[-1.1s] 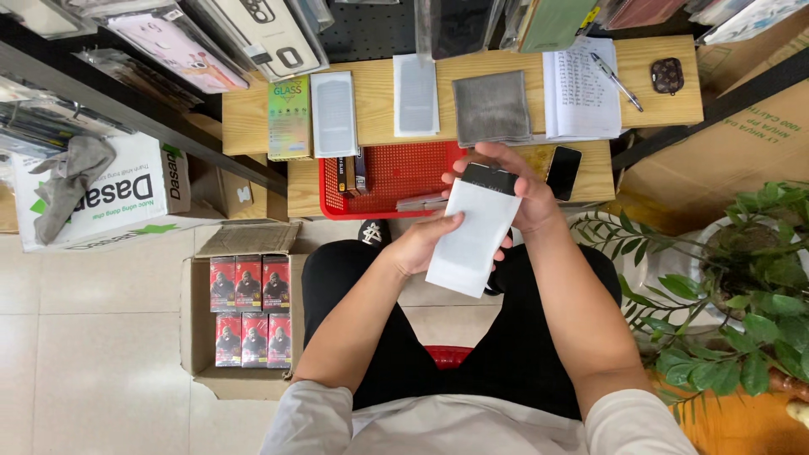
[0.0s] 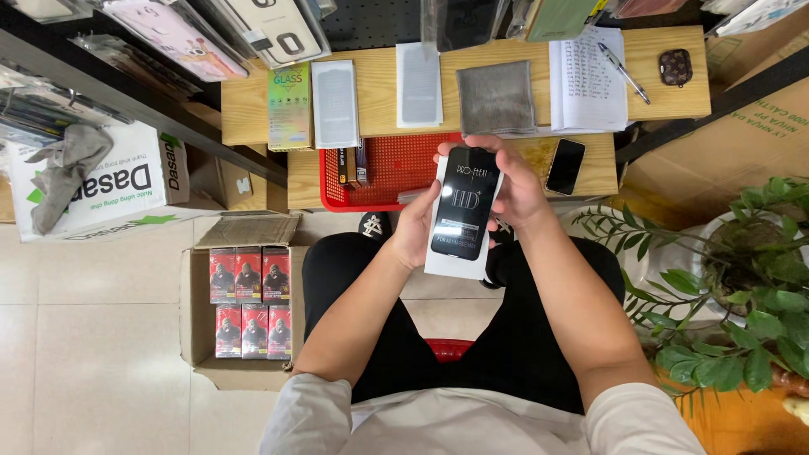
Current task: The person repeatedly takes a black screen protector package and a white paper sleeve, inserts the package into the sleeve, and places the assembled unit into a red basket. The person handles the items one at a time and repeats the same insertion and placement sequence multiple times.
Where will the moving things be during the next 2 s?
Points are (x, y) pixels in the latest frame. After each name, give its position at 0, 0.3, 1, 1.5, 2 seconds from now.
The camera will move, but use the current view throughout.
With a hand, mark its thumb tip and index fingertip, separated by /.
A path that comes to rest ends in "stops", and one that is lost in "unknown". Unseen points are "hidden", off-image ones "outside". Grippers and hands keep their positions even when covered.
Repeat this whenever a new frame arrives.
black screen protector: (464, 203) (459, 200) (438, 190) (397, 165) (420, 180)
white paper sleeve: (460, 225) (454, 215) (429, 204) (387, 190) (417, 198)
left hand: (442, 175)/(491, 192) (438, 169)/(488, 188) (416, 160)/(464, 170) (364, 140)/(417, 141) (391, 159)/(442, 165)
right hand: (502, 151)/(473, 139) (504, 146)/(476, 125) (437, 213)/(420, 167) (402, 266)/(379, 229) (432, 243)/(407, 203)

